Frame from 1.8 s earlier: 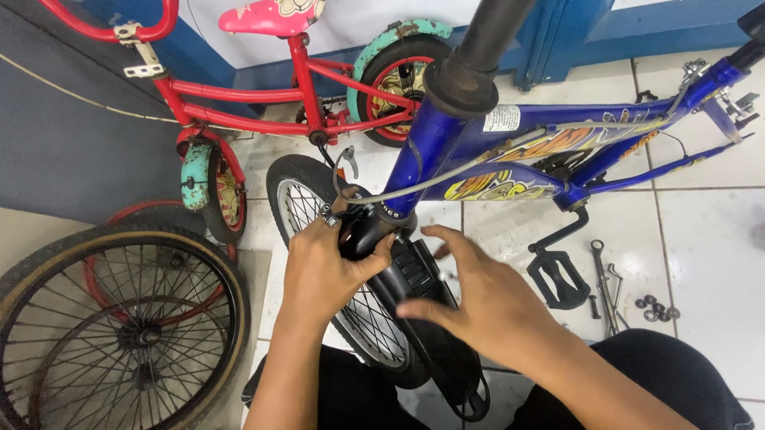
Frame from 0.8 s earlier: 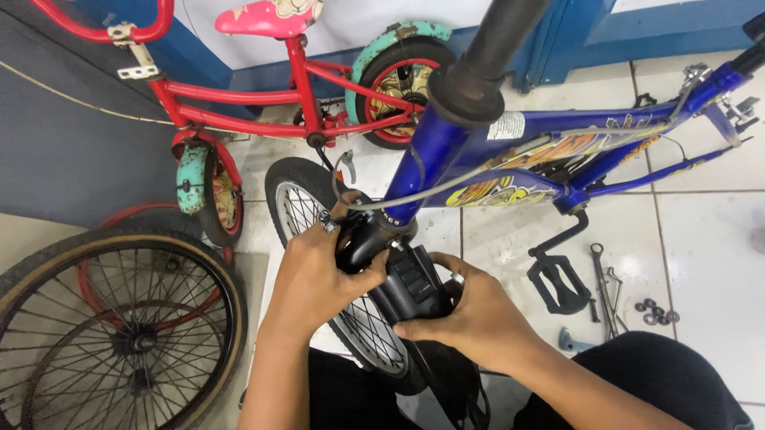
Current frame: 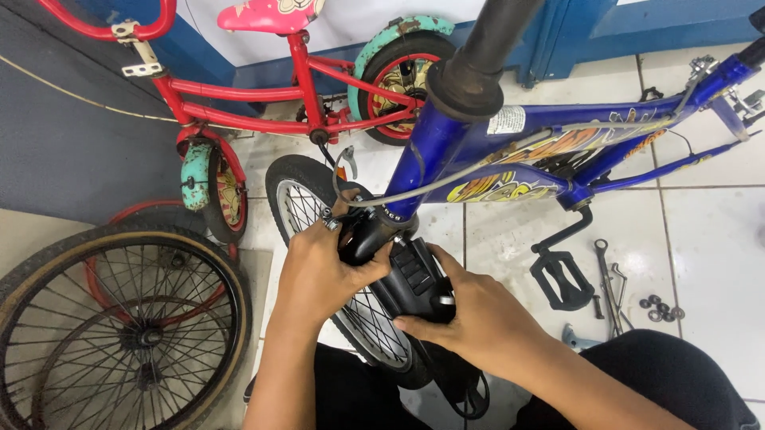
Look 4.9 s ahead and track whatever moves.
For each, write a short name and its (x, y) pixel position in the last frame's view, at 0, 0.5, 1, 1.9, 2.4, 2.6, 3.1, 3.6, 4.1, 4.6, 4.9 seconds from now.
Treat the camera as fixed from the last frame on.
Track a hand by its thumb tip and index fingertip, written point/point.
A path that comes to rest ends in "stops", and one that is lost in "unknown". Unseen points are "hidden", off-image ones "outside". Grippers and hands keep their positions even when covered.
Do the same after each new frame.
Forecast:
black plastic bicycle fender: (423, 305) (428, 326) (421, 308) (420, 309) (412, 305) (414, 313) (413, 314) (420, 316) (431, 328) (416, 298) (417, 294)
small silver wrench: (446, 300) (444, 259) (434, 278) (429, 314) (421, 309) (425, 320) (425, 325) (429, 331) (440, 283) (418, 281) (428, 284)
left hand: (384, 252)/(352, 251) (384, 252)/(358, 233) (385, 254)/(358, 199) (384, 251)/(355, 247) (388, 252)/(361, 206) (389, 251)/(358, 246) (389, 251)/(367, 221) (388, 254)/(357, 250) (378, 258)/(364, 199) (379, 257)/(353, 251) (382, 258)/(364, 211)
right hand: (396, 325)/(427, 244) (429, 264)/(434, 262) (385, 330)/(424, 234) (400, 325)/(430, 240) (390, 320)/(425, 232) (394, 330)/(431, 247) (394, 333)/(433, 248) (400, 338)/(438, 253) (393, 292)/(432, 223) (384, 298)/(414, 233) (385, 295)/(411, 234)

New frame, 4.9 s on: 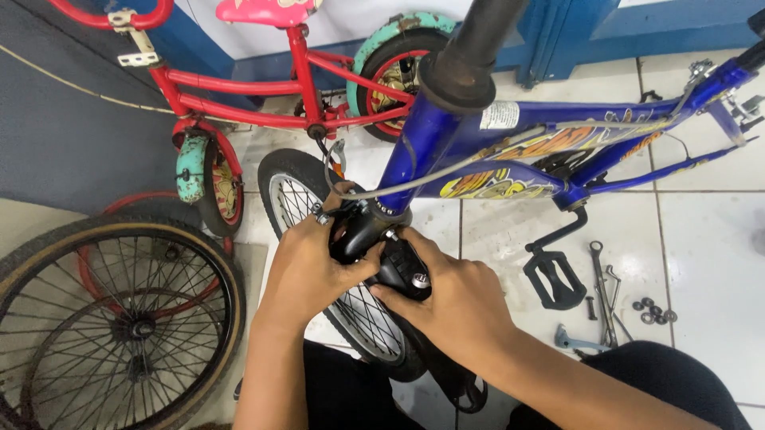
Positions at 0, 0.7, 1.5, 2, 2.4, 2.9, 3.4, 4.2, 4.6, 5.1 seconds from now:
black plastic bicycle fender: (409, 290) (412, 288) (412, 291) (424, 332) (425, 323) (425, 324) (422, 317) (412, 295) stops
small silver wrench: (421, 281) (418, 275) (422, 277) (421, 249) (432, 231) (428, 238) (446, 240) (434, 248) (427, 252) (429, 245)
left hand: (375, 253)/(358, 206) (369, 255)/(358, 226) (369, 259)/(351, 184) (380, 253)/(358, 218) (379, 250)/(356, 226) (376, 250)/(348, 189) (376, 249)/(348, 237) (377, 249)/(349, 244) (378, 250)/(352, 196) (377, 249)/(355, 226)
right hand: (377, 291)/(405, 231) (378, 287)/(404, 231) (377, 296)/(405, 233) (382, 287)/(396, 246) (381, 285)/(386, 258) (381, 284)/(385, 255) (442, 245)/(436, 245) (377, 307)/(410, 234) (376, 306)/(401, 247) (378, 305)/(398, 241)

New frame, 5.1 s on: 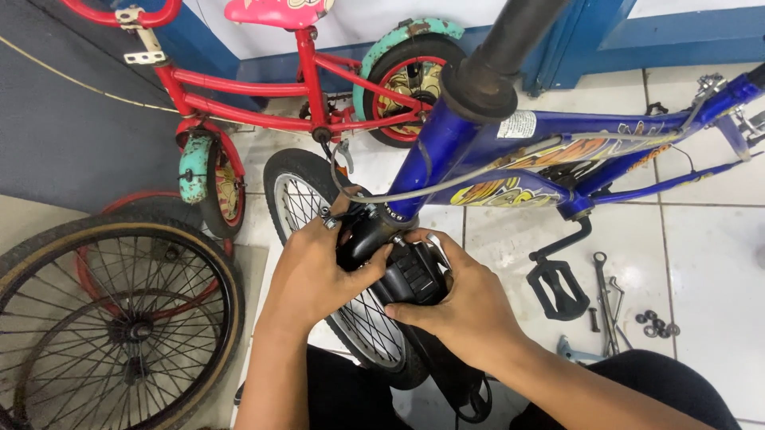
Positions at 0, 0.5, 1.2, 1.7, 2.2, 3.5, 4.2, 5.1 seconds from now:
black plastic bicycle fender: (421, 297) (423, 297) (434, 324) stops
small silver wrench: (438, 251) (437, 251) (428, 251) (412, 239) (412, 236) (413, 240) (416, 240) (429, 249)
left hand: (385, 253)/(363, 230) (388, 245)/(360, 226) (390, 244)/(358, 238) (389, 245)/(351, 244) (389, 244)/(352, 245) (383, 247)/(349, 197) stops
right hand: (385, 311)/(406, 246) (389, 311)/(409, 246) (440, 264)/(427, 247) (422, 230)/(433, 232) (420, 232)/(436, 228) (426, 233)/(433, 232) (434, 232)/(437, 233) (446, 248)/(447, 245)

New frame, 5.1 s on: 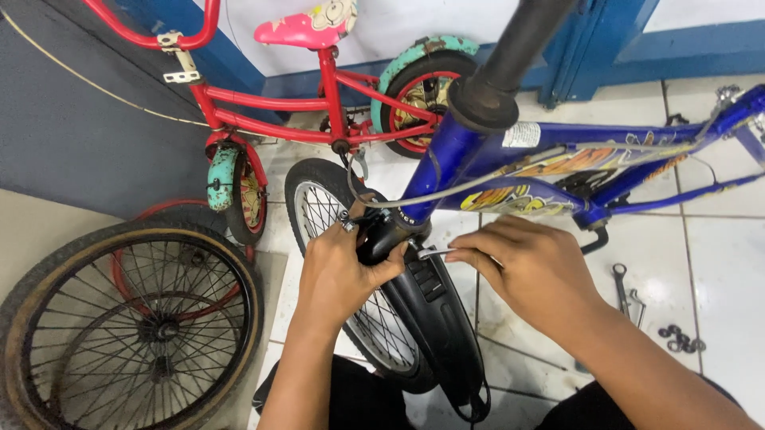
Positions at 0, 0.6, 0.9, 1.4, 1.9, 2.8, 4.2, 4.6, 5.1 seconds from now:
black plastic bicycle fender: (443, 328) (443, 328) (443, 328) (432, 301) (439, 324) (426, 298) (442, 328) stops
small silver wrench: (438, 252) (423, 241) (429, 246) (442, 251) (456, 233) (437, 251) (448, 237) stops
left hand: (397, 251)/(366, 206) (403, 249)/(370, 203) (399, 250)/(366, 211) (400, 248)/(374, 242) (408, 247)/(375, 196) (401, 248)/(376, 238) (397, 260)/(384, 212) (394, 257)/(385, 218) (399, 257)/(377, 230)
right hand: (455, 251)/(456, 248) (440, 240)/(450, 238) (440, 242)/(445, 245) (395, 318)/(442, 238) (422, 248)/(422, 240) (399, 304)/(428, 239) (404, 300)/(418, 254) stops

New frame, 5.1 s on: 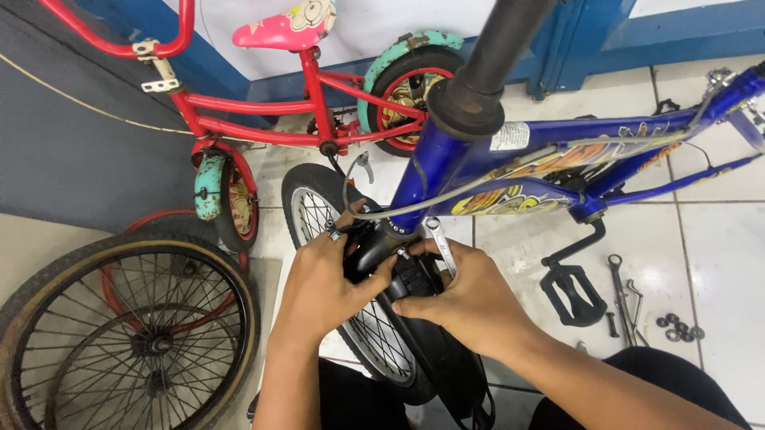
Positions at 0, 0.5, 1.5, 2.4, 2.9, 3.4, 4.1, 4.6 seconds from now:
black plastic bicycle fender: (435, 337) (435, 340) (422, 334) (422, 334) (417, 320) (413, 315) (415, 305) (416, 306)
small silver wrench: (442, 245) (436, 255) (440, 248) (454, 240) (427, 258) (437, 261) (436, 255) (440, 254)
left hand: (389, 265)/(366, 238) (387, 263)/(364, 243) (384, 265)/(354, 210) (388, 264)/(360, 201) (377, 274)/(368, 211) (376, 272)/(375, 231) (385, 263)/(362, 199) (387, 267)/(367, 202)
right hand: (397, 308)/(408, 263) (391, 302)/(410, 262) (410, 254)/(406, 252) (419, 256)/(435, 248) (386, 332)/(424, 248) (381, 328)/(421, 261) (382, 317)/(421, 259) (386, 323)/(416, 262)

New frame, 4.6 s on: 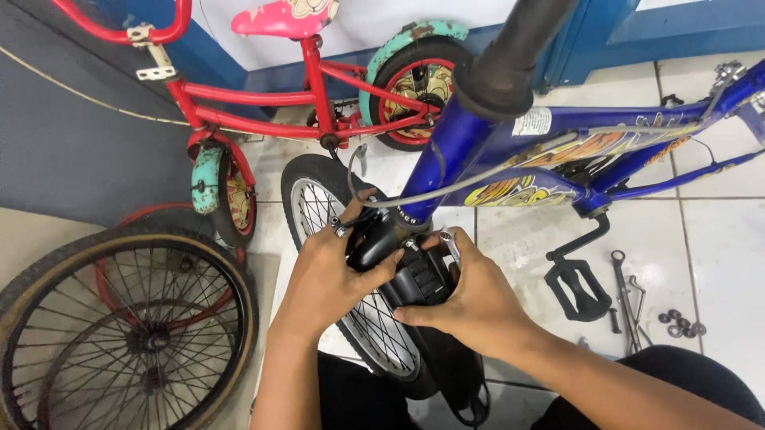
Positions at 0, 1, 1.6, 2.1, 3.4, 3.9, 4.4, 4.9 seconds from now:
black plastic bicycle fender: (428, 299) (430, 327) (440, 330) stops
left hand: (398, 258)/(377, 191) (400, 254)/(381, 192) (398, 244)/(389, 223) (408, 246)/(388, 227) (390, 262)/(389, 211) (401, 259)/(388, 198) (398, 256)/(394, 219) (402, 254)/(385, 212)
right hand: (395, 316)/(426, 254) (395, 308)/(423, 260) (402, 309)/(431, 257) (400, 310)/(428, 255) (398, 309)/(428, 250) (398, 310)/(433, 255) (400, 303)/(435, 260) (401, 303)/(440, 262)

